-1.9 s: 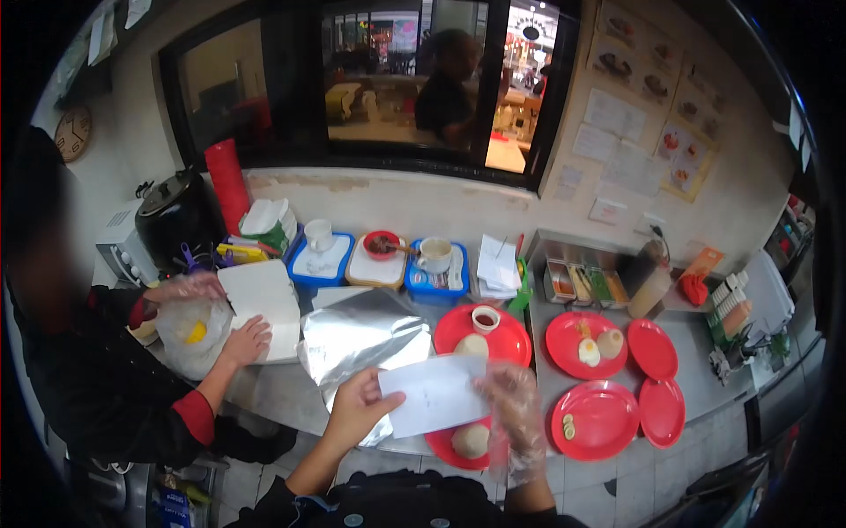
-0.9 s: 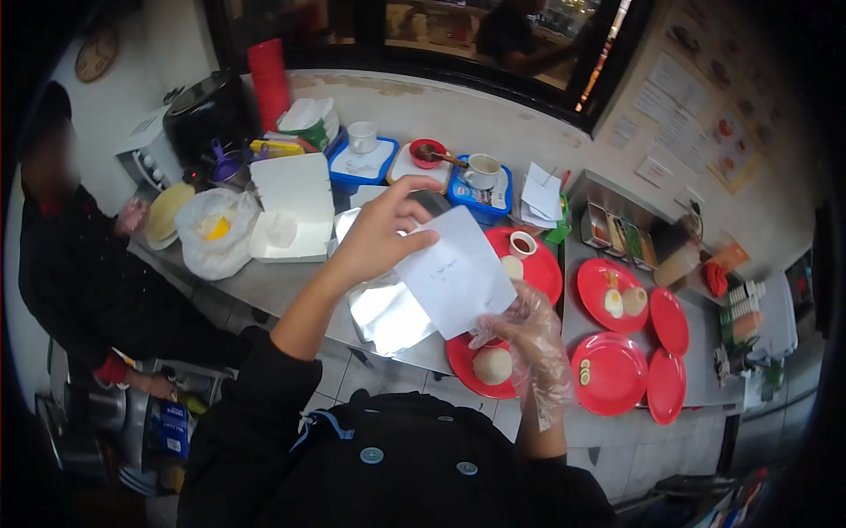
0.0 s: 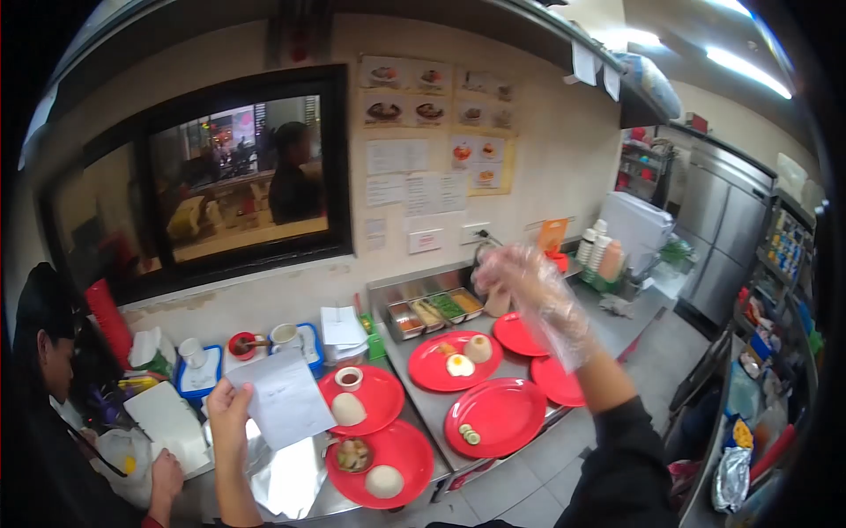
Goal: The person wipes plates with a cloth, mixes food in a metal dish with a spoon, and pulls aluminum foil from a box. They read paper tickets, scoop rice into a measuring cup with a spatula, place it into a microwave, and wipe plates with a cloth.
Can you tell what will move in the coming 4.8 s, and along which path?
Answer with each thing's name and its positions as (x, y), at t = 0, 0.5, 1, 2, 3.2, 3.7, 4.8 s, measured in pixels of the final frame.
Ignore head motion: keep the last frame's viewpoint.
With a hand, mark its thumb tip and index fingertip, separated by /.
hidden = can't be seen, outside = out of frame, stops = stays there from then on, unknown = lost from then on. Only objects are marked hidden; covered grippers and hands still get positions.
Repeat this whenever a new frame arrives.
white paper order ticket: (282, 399) (425, 346) (484, 305) (514, 327) (507, 351) (506, 348) (518, 355)
left hand: (248, 386)/(249, 373) (398, 334)/(387, 313) (468, 294)/(458, 284) (502, 317)/(492, 317) (489, 342)/(475, 333) (490, 339)/(483, 332) (369, 334)/(359, 344)
right hand: (499, 265)/(491, 263) (609, 108)/(603, 108) (590, 76)/(586, 77) (521, 322)/(516, 313) (509, 337)/(503, 331) (511, 335)/(505, 327) (530, 353)/(530, 351)

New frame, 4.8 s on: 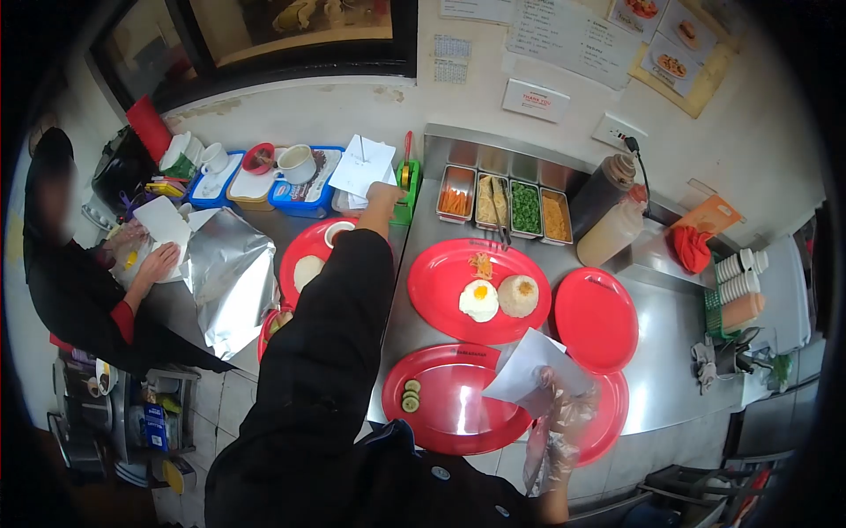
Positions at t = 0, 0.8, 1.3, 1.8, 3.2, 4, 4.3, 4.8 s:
white paper order ticket: (534, 371) (545, 377) (586, 410) (582, 465) (781, 383) hidden hidden hidden
left hand: (404, 190)/(391, 197) (420, 214)/(414, 216) (590, 379)/(590, 360) (590, 433)/(598, 417) (770, 355)/(778, 355) (735, 445)/(751, 389) (718, 418)/(727, 366) (662, 407)/(663, 363)
right hand: (547, 386)/(554, 379) (561, 384)/(578, 374) (602, 405)/(617, 380) (607, 458)/(612, 443) (804, 370)/(805, 364) unknown

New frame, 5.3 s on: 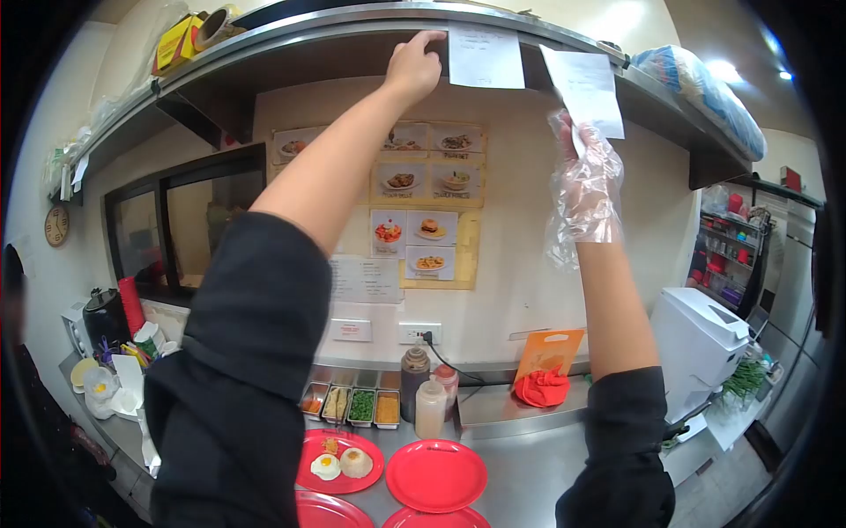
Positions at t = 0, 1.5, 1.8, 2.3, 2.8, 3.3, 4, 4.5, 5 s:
white paper order ticket: (586, 90) (536, 66) hidden hidden hidden hidden hidden hidden hidden
aluminum foil sheet: (170, 430) (170, 430) (170, 430) (170, 430) (170, 430) (168, 430) (161, 434) (129, 458) (133, 464)
left hand: (434, 55)/(440, 39) (299, 245)/(299, 184) (281, 500)/(281, 485) outside outside (140, 465)/(134, 457) (121, 435)/(125, 433) (106, 451)/(106, 449) (109, 458)/(108, 456)
right hand: (585, 124)/(577, 118) (541, 74)/(534, 98) (513, 290)/(494, 277) outside/(351, 522) (174, 507)/(184, 504) (160, 410)/(170, 403) (166, 401)/(170, 405) (160, 426)/(164, 428) (160, 462)/(165, 460)

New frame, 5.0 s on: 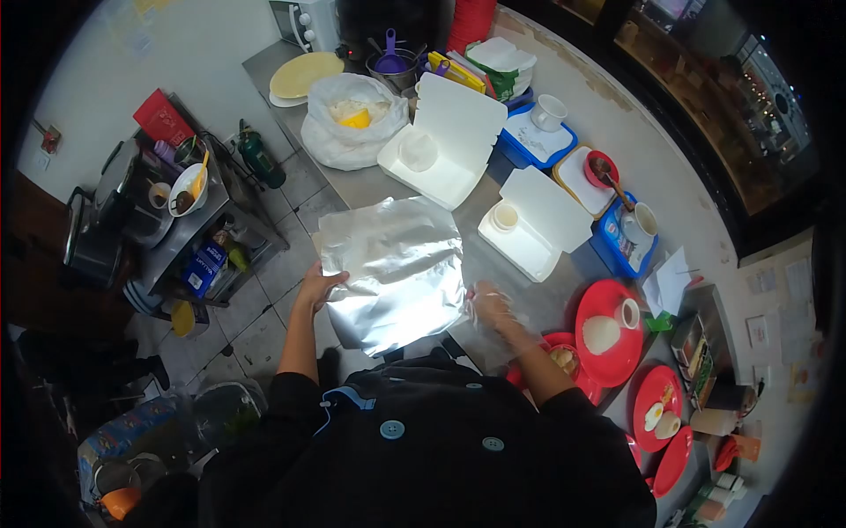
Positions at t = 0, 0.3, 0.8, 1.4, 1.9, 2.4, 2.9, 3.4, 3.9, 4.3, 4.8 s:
aluminum foil sheet: (393, 275) (402, 280) (395, 251) (410, 253) (406, 241) (409, 246) (409, 235) (400, 228) stops
yellow measuring cup: (354, 117) (354, 117) (354, 117) (354, 117) (354, 117) (354, 117) (354, 117) (354, 117) (349, 115) (303, 69) (203, 122)
left hand: (347, 272)/(340, 259) (356, 274)/(350, 251) (354, 207)/(348, 184) (381, 192)/(392, 182) (377, 221)/(387, 206) (396, 239)/(408, 214) (437, 308)/(457, 298) (353, 215)/(360, 211) (293, 106)/(293, 93) (293, 91)/(301, 89) (202, 130)/(208, 132)
right hand: (465, 300)/(473, 296) (474, 337)/(477, 330) (440, 254)/(435, 256) (436, 196)/(436, 195) (418, 249)/(436, 253) (420, 348)/(428, 352) (425, 389)/(430, 394) (363, 273)/(363, 277) (347, 125)/(360, 128) (291, 82)/(297, 80) (211, 109)/(213, 109)

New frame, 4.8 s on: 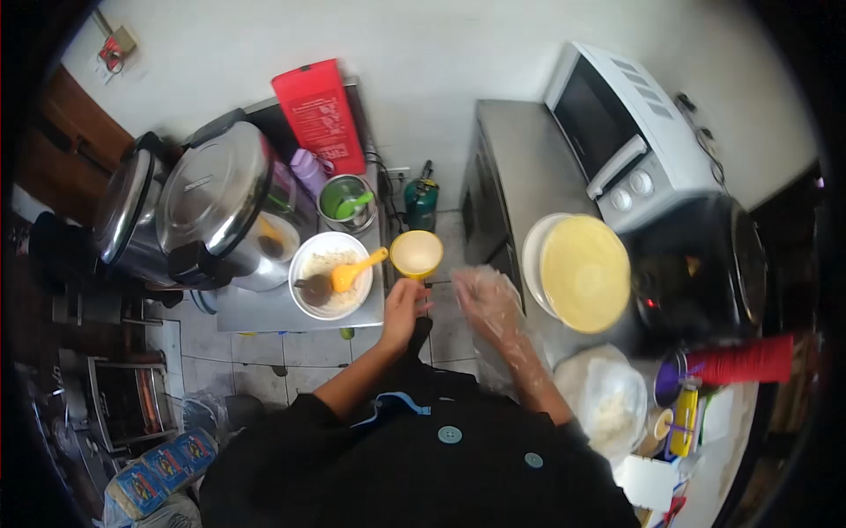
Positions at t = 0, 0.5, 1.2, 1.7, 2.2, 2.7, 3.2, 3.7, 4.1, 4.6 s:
yellow measuring cup: (416, 253) (304, 229) (549, 191) (631, 390) (667, 353) (673, 350) (697, 346) (689, 320) (689, 368) (652, 368)
green rice spatula: (352, 205) (346, 201) (624, 288) (596, 441) (600, 425) (613, 395) (647, 433) (628, 413) (654, 434) (666, 396)
left hand: (413, 281)/(421, 287) (291, 250)/(300, 254) (522, 204)/(530, 205) (626, 398)/(621, 387) (653, 341)/(645, 346) (666, 332)/(658, 337) (683, 353)/(679, 343) (679, 315)/(675, 316) (672, 358)/(672, 356) (654, 357)/(646, 364)
right hand: (459, 288)/(459, 281) (361, 196)/(363, 192) (624, 375)/(626, 362) (590, 472)/(589, 469) (596, 443)/(589, 442) (613, 424)/(615, 416) (619, 446)/(630, 444) (607, 429)/(613, 425) (626, 430)/(624, 427) (641, 403)/(643, 402)

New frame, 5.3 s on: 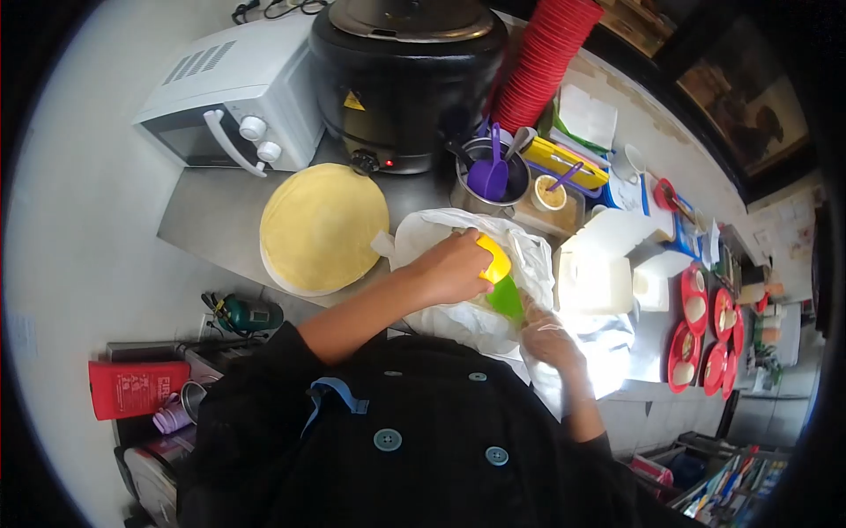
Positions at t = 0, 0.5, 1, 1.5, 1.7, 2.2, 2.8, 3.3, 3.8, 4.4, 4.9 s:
yellow measuring cup: (492, 259) (454, 252) (448, 252) (454, 267) (454, 267) (445, 256) (465, 258) (451, 258) stops
green rice spatula: (505, 298) (495, 275) (466, 265) (486, 273) (480, 291) (480, 287) (481, 282) (461, 273) (483, 279) (486, 271) (471, 277)
left hand: (491, 288)/(479, 270) (466, 277)/(449, 262) (461, 263)/(439, 257) (442, 291)/(437, 275) (445, 296)/(439, 280) (447, 278)/(432, 267) (439, 246)/(442, 257) (440, 273)/(434, 280) (437, 267)/(434, 272) (431, 250)/(429, 262) (447, 284)/(436, 283)
right hand: (519, 326)/(523, 291) (500, 304)/(499, 297) (447, 301)/(453, 293) (506, 295)/(499, 289) (488, 317)/(484, 312) (435, 296)/(439, 297) (483, 316)/(484, 291) (459, 296)/(452, 285) (493, 291)/(485, 310) (491, 302)/(493, 274) (475, 290)/(465, 290)

